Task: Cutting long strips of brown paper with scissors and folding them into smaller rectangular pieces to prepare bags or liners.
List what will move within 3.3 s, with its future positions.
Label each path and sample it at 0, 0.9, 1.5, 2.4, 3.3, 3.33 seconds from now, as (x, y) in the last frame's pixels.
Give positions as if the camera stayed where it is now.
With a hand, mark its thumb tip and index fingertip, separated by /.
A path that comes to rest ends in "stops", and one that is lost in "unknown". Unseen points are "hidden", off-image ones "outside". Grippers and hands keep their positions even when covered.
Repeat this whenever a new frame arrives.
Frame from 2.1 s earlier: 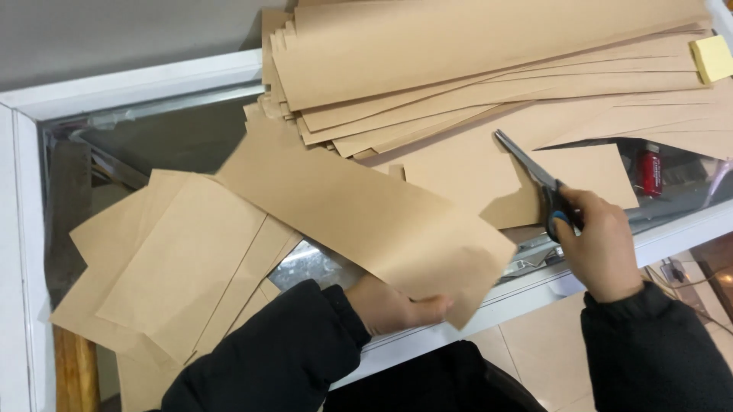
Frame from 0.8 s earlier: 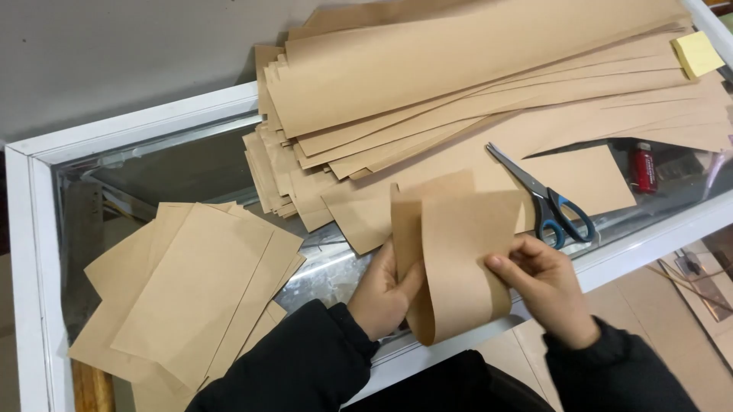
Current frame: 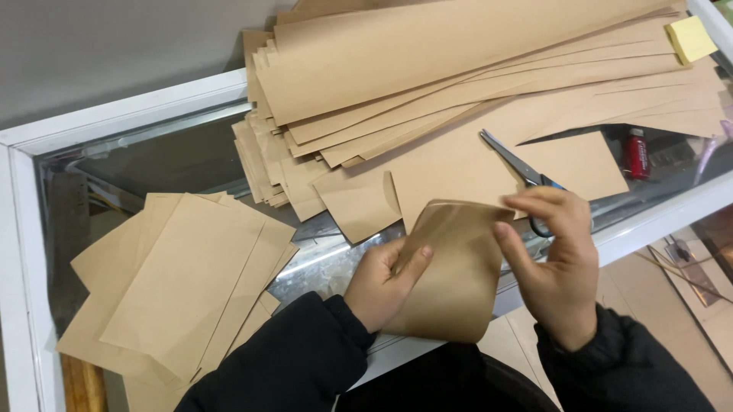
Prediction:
brown paper strip: (449, 272) (460, 299) (476, 243) (436, 251) (453, 302) (453, 302)
left hand: (429, 251)/(429, 268) (446, 267)/(435, 302) (424, 245)/(418, 256) (377, 207)/(374, 212) (423, 245)/(422, 245) (424, 245)/(422, 245)
right hand: (497, 224)/(507, 199) (466, 224)/(468, 225) (552, 195)/(550, 198) (550, 214)/(549, 209) (436, 244)/(443, 227) (433, 244)/(439, 235)

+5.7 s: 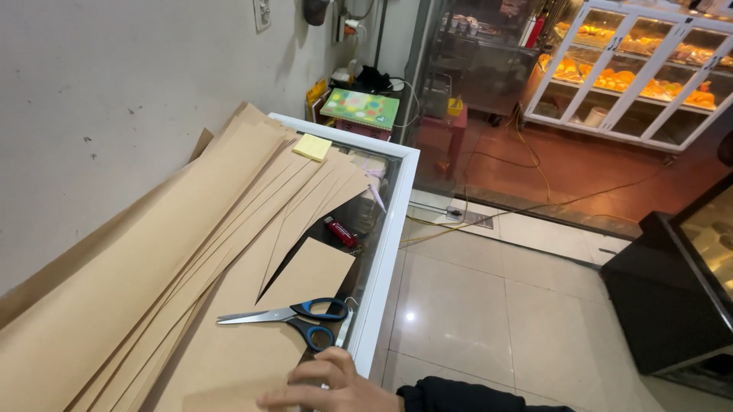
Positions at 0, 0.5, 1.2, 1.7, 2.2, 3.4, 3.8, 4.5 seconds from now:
scissors with black and blue handles: (292, 315) (292, 315) (292, 315) (292, 315) (292, 315) (292, 315) (295, 315) outside
brown paper strip: hidden hidden outside outside (197, 411) outside outside outside
right hand: outside/(262, 398) outside outside outside (313, 354)/(305, 347) (309, 337)/(300, 323) (315, 338)/(308, 314) outside

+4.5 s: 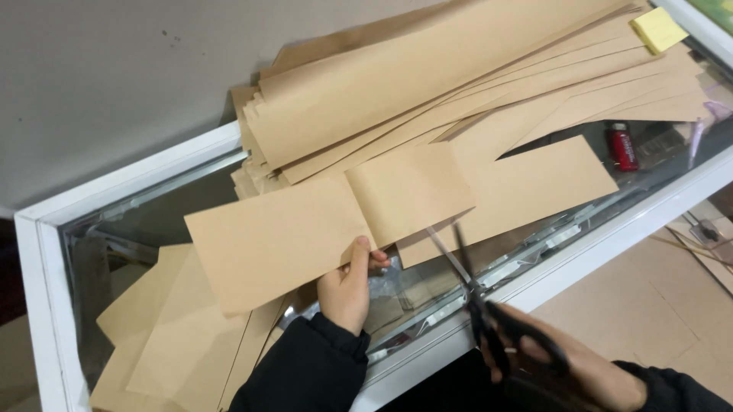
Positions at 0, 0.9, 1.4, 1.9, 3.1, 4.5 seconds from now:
scissors with black and blue handles: (478, 298) (408, 286) (406, 285) (407, 284) (406, 285) (405, 292)
brown paper strip: (349, 217) (350, 223) (351, 227) (350, 230) (345, 229) (339, 231)
left hand: (363, 238)/(384, 261) (375, 245)/(374, 224) (382, 247)/(395, 254) (380, 247)/(386, 231) (374, 246)/(379, 232) (354, 236)/(375, 257)
right hand: (527, 342)/(472, 313) (424, 307)/(398, 305) (423, 306)/(401, 313) (428, 307)/(399, 307) (427, 310)/(403, 304) (425, 326)/(407, 307)

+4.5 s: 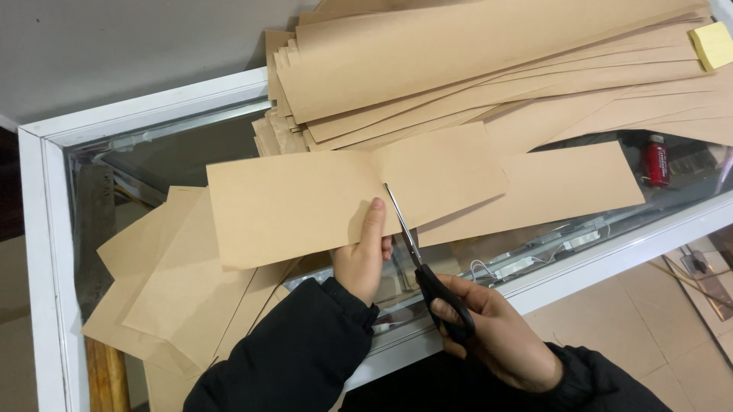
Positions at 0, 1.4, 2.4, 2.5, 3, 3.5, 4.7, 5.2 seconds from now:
scissors with black and blue handles: (420, 268) (443, 252) (435, 249) (435, 249) (553, 190) (610, 173) (612, 167) (612, 167)
brown paper strip: (361, 197) (377, 211) (359, 208) (355, 208) (343, 212) (361, 203) (475, 227) (480, 236)
small brown paper rectangle: hidden hidden (491, 209) (491, 209) (491, 209) (491, 209) (487, 232) (484, 240)
left hand: (376, 204)/(393, 229) (417, 227)/(422, 220) (409, 227)/(410, 219) (408, 225)/(413, 220) (416, 228)/(405, 217) (433, 237)/(423, 217) (419, 248)/(416, 212) (424, 250)/(411, 209)
right hand: (436, 304)/(417, 284) (452, 276)/(437, 299) (444, 276)/(435, 282) (445, 277)/(437, 284) (538, 224)/(549, 186) (607, 206)/(602, 207) (513, 219)/(550, 193) (509, 229)/(543, 231)

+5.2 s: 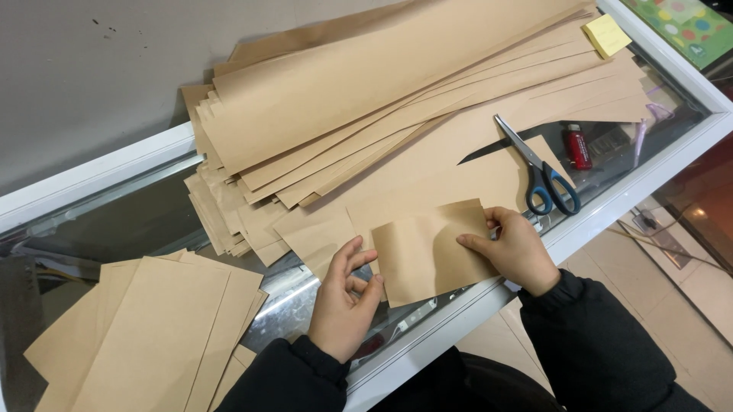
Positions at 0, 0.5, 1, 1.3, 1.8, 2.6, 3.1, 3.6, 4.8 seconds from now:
brown paper strip: (433, 251) (422, 233) (430, 236) (444, 204) (213, 298) (172, 345) stops
brown paper strip: (458, 187) (458, 187) (458, 187) (458, 187) (458, 187) (431, 223) (464, 206) (394, 283) (413, 279)
small brown paper rectangle: (435, 255) (422, 238) (429, 240) (445, 209) (196, 315) hidden hidden hidden hidden
left hand: (379, 278)/(360, 239) (368, 269)/(340, 229) (365, 263)/(369, 262) (355, 252)/(345, 229) (375, 266)/(384, 257) (353, 262)/(365, 252) (364, 264)/(378, 259) (335, 247)/(378, 245) (386, 273)/(385, 257)
right hand: (459, 238)/(490, 234) (494, 225)/(492, 221) (476, 232)/(471, 219) (503, 207)/(505, 201) (301, 268)/(297, 252) (376, 263)/(398, 208) (429, 238)/(417, 208) (419, 309)/(418, 333) (445, 274)/(473, 237)

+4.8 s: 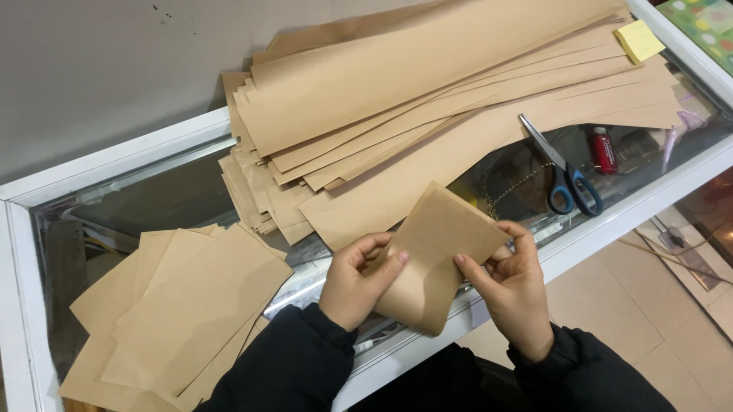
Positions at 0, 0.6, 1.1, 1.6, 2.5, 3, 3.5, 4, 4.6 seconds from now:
brown paper strip: (435, 254) (442, 269) (446, 273) (444, 274) (446, 274) (457, 257) (437, 243) (426, 258) (424, 256)
left hand: (406, 256)/(405, 243) (411, 255)/(412, 246) (410, 257)/(417, 250) (410, 257)/(419, 251) (415, 264)/(415, 250) (415, 270)/(414, 263) (368, 232)/(370, 234) (351, 225)/(347, 249) (350, 224)/(356, 243)
right hand: (463, 262)/(492, 229) (474, 214)/(472, 201) (479, 213)/(477, 201) (470, 213)/(473, 200) (469, 210)/(473, 199) (501, 196)/(500, 188) (509, 215)/(503, 213) (503, 243)/(501, 244) (494, 240)/(491, 243)

